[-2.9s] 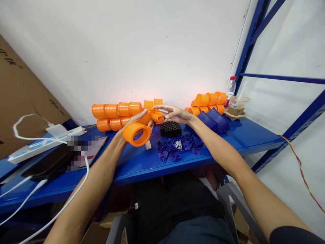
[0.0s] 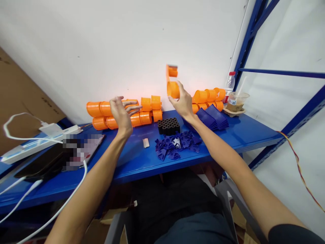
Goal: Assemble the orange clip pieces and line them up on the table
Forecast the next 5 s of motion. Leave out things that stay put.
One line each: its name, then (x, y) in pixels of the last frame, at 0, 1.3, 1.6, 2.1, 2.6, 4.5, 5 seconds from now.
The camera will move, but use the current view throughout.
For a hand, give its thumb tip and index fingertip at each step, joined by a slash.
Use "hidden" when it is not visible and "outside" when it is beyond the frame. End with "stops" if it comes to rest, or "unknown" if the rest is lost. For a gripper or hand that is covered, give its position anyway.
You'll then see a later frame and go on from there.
orange plastic clip piece: (173, 83) (167, 113) stops
orange plastic clip piece: hidden hidden hidden hidden (190, 106) hidden (129, 111)
small metal blade: hidden hidden hidden hidden hidden (144, 142) (144, 131)
left hand: (118, 92)/(122, 99) (119, 92)/(129, 102) (118, 92)/(127, 101) (114, 92)/(122, 101) (119, 94)/(126, 102) unknown
right hand: (169, 98)/(171, 81) (164, 112)/(167, 110) (167, 110)/(168, 107) (178, 97)/(176, 94) (191, 103)/(190, 102) (147, 145)/(146, 146) (143, 134)/(144, 130)

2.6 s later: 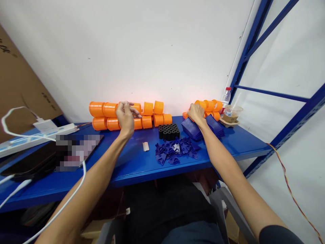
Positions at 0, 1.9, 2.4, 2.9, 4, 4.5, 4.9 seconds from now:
orange plastic clip piece: (190, 114) hidden (133, 114) (141, 120) (148, 123) (153, 126) (145, 125)
small metal blade: hidden (144, 146) (146, 134) (164, 104) (166, 107) (164, 107) (161, 106)
right hand: (191, 112)/(190, 110) (146, 149)/(146, 150) (145, 138)/(147, 134) (166, 103)/(167, 106) (170, 107)/(171, 110) (167, 106)/(169, 111) (163, 107)/(168, 110)

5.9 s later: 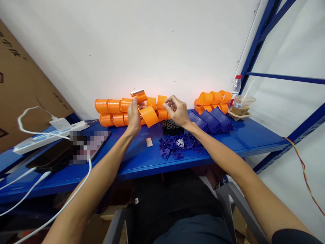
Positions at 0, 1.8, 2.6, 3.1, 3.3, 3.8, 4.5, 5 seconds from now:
orange plastic clip piece: (145, 110) (180, 112) stops
left hand: (130, 92)/(140, 103) (140, 101)/(136, 97) (148, 107)/(152, 98) (152, 107)/(152, 98) (153, 107)/(153, 97) (152, 109)/(154, 98) (159, 109)/(157, 94) (150, 109)/(151, 101)
right hand: (161, 104)/(165, 106) (172, 100)/(171, 95) (160, 108)/(158, 100) (163, 107)/(160, 99) (164, 107)/(161, 99) (162, 108)/(160, 98) (189, 94)/(188, 95) (207, 103)/(199, 94)

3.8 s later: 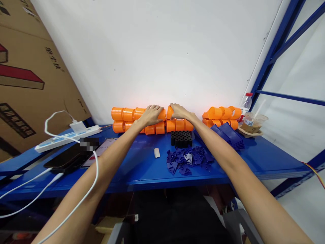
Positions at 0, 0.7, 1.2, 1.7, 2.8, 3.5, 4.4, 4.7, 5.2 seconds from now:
orange plastic clip piece: hidden (214, 113) (214, 115) (192, 99) (147, 123) (147, 124) (149, 124) (147, 124) (152, 127)
small metal blade: hidden hidden hidden hidden hidden hidden (156, 153) (156, 152) (181, 116)
left hand: (162, 120)/(164, 109) (168, 120)/(167, 106) (161, 120)/(162, 113) (163, 113)/(162, 113) (141, 108)/(151, 112) (142, 108)/(152, 112) (144, 109)/(151, 114) (142, 108)/(150, 113) (150, 111)/(159, 115)
right hand: (171, 119)/(170, 110) (198, 108)/(197, 108) (215, 118)/(207, 108) (194, 108)/(188, 90) (181, 122)/(179, 124) (161, 152)/(159, 151) (158, 157)/(157, 157) (158, 153)/(158, 151) (182, 114)/(183, 113)

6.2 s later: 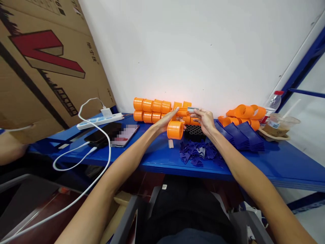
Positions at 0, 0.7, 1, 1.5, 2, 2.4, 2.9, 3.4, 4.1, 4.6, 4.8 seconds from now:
orange plastic clip piece: (177, 126) (176, 126) (175, 126) (171, 123) (170, 127) (169, 128) (168, 129) (168, 130) (168, 130) (168, 110) (170, 110)
small metal blade: (192, 110) (192, 109) (192, 109) (189, 104) (189, 108) (187, 109) (186, 111) (186, 111) (186, 112) (164, 96) (167, 97)
left hand: (180, 107)/(185, 116) (175, 107)/(184, 112) (175, 108)/(184, 114) (173, 104)/(185, 112) (175, 101)/(183, 120) (175, 101)/(180, 123) (177, 105)/(186, 122) (181, 108)/(181, 126) (175, 105)/(187, 121) (160, 95)/(166, 105) (162, 96)/(168, 106)
right hand: (193, 110)/(196, 112) (191, 107)/(194, 111) (190, 106)/(193, 110) (191, 102)/(188, 106) (191, 110)/(187, 111) (190, 112)/(183, 110) (190, 115)/(181, 110) (189, 116)/(180, 112) (187, 114)/(179, 111) (176, 129)/(167, 114) (175, 129)/(162, 116)

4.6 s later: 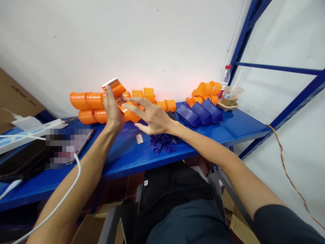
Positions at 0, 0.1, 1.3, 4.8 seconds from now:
orange plastic clip piece: (123, 100) (125, 100) (160, 93) (145, 96)
right hand: (138, 120)/(120, 105) (139, 121)/(115, 109) (161, 99)/(157, 88) (147, 89)/(149, 91)

